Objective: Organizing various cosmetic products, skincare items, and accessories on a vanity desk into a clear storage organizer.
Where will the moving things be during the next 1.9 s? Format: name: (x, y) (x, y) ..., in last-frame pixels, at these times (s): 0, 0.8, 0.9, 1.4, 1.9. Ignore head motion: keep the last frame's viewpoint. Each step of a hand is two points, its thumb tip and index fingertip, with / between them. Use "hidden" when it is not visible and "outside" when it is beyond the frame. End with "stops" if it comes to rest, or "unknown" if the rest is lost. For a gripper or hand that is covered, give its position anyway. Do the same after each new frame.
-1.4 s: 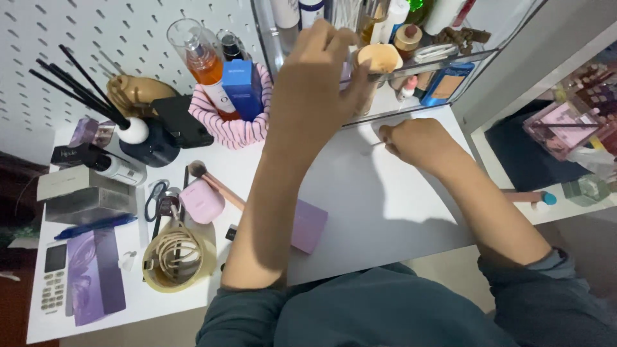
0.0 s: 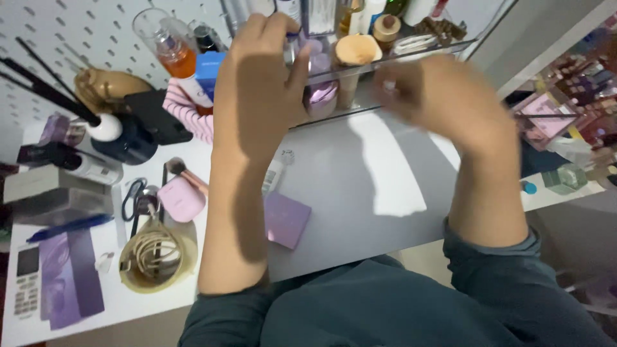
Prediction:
white tube with green cap: (272, 178) (246, 197) (246, 196) (243, 74) (259, 16)
left hand: (310, 52)/(293, 31) (223, 101)/(201, 89) (227, 107)/(201, 92) (286, 77)/(264, 24) (282, 14)/outside
right hand: (386, 91)/(378, 81) (269, 178)/(256, 180) (271, 175)/(254, 177) (283, 113)/(272, 88) (279, 45)/(282, 8)

